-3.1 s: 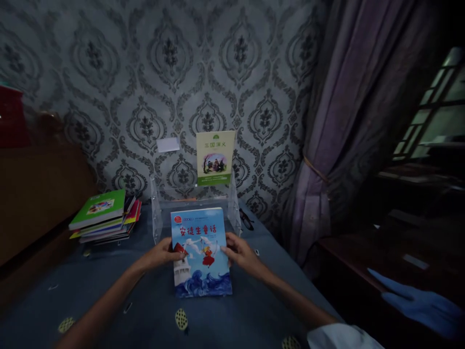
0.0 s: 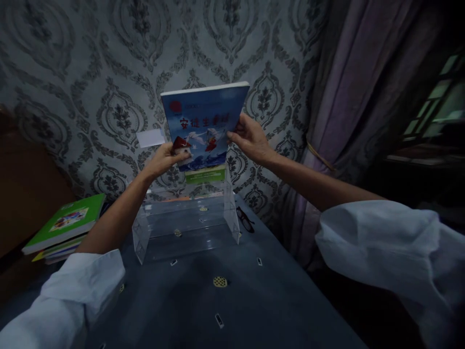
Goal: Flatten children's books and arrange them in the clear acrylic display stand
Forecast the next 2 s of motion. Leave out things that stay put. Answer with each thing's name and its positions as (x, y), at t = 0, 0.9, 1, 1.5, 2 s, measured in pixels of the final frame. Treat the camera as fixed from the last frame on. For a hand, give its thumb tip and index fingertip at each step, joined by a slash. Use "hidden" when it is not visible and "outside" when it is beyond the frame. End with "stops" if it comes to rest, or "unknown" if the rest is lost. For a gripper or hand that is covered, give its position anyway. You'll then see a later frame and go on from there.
right hand: (221, 132)/(224, 124) (216, 147)/(220, 141) (216, 149)/(219, 143) (218, 146)/(221, 141) (218, 146)/(219, 138)

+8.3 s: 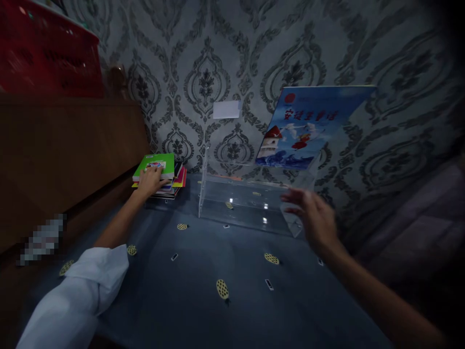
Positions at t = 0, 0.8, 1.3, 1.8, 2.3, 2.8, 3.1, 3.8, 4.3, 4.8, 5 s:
bright green illustrated book: (155, 167) (156, 166) (155, 167) (154, 171) (155, 198) (160, 245) (167, 256) (210, 274) (212, 273) stops
left hand: (168, 179)/(164, 169) (158, 180)/(162, 170) (158, 179)/(160, 171) (156, 186)/(159, 178) (161, 226)/(165, 214) (150, 234)/(150, 222) (158, 243)/(160, 230) (195, 254)/(197, 240) (206, 243)/(210, 231) (232, 245)/(238, 234) (233, 246)/(238, 236)
right hand: (302, 190)/(291, 192) (193, 212)/(188, 218) (190, 218)/(185, 223) (193, 215)/(185, 219) (180, 198)/(173, 202) (173, 237)/(176, 233) (184, 254)/(188, 250) (238, 259)/(235, 249) (237, 250)/(230, 240) stops

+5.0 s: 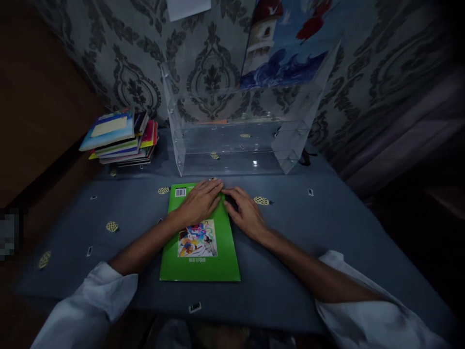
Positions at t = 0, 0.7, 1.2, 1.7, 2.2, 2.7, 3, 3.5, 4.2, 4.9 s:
bright green illustrated book: (199, 231) (199, 230) (199, 229) (196, 230) (197, 227) (200, 221) stops
left hand: (220, 198)/(225, 186) (185, 196)/(193, 186) (185, 195)/(193, 186) (185, 195)/(193, 186) (188, 192)/(195, 185) (184, 186)/(190, 182) (180, 201)/(187, 193) (178, 264)/(189, 249) (236, 260)/(244, 250) (200, 192)/(207, 185)
right hand: (225, 202)/(217, 193) (219, 203)/(213, 190) (216, 218)/(209, 202) (230, 282)/(214, 260) (230, 276)/(217, 261) (231, 268)/(219, 251) (232, 268)/(217, 252) (230, 267)/(218, 253) (245, 259)/(237, 227) (232, 246)/(220, 224)

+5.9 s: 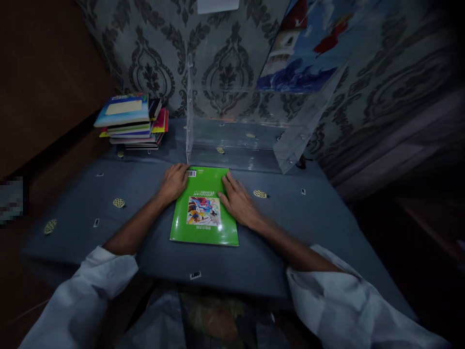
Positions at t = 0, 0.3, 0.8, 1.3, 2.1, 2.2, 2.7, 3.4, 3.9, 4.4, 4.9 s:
bright green illustrated book: (204, 206) (204, 205) (202, 204) (205, 194) (215, 208) (215, 208) (216, 211) (215, 211) (221, 213) stops
left hand: (187, 173)/(191, 167) (187, 173)/(190, 167) (186, 171)/(184, 163) (192, 175)/(189, 164) (184, 215)/(203, 209) (182, 216)/(203, 210) (183, 221)/(205, 213) (196, 183)/(199, 175) stops
right hand: (217, 193)/(219, 177) (215, 225)/(215, 200) (213, 233)/(213, 203) (219, 227)/(230, 191) (236, 183)/(231, 182) (236, 183)/(230, 182) (241, 186)/(228, 184) (227, 194)/(225, 180) (210, 187)/(204, 177) (203, 183)/(199, 172) (203, 183)/(199, 172)

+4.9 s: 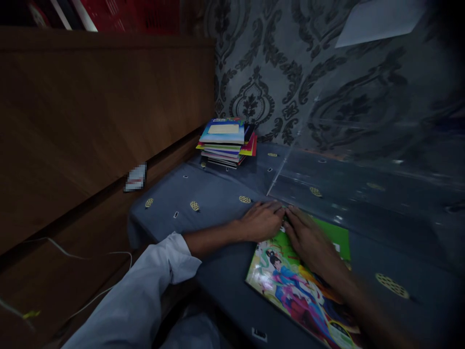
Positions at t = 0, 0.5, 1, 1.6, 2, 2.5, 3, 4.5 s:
bright green illustrated book: (305, 276) (293, 273) (292, 261) (290, 266) (291, 267) (289, 265) (290, 264) (293, 270)
left hand: (280, 220)/(282, 212) (278, 217)/(278, 219) (280, 216)/(286, 219) (287, 216)/(288, 218) (287, 216)/(289, 216) (295, 222)/(304, 218) (308, 229)/(315, 223) (331, 236)/(351, 235)
right hand: (284, 222)/(279, 207) (282, 221)/(274, 209) (286, 228)/(288, 212) (286, 225)/(288, 210) (289, 227)/(291, 211) (306, 238)/(307, 220) (320, 244)/(318, 227) (342, 258)/(335, 235)

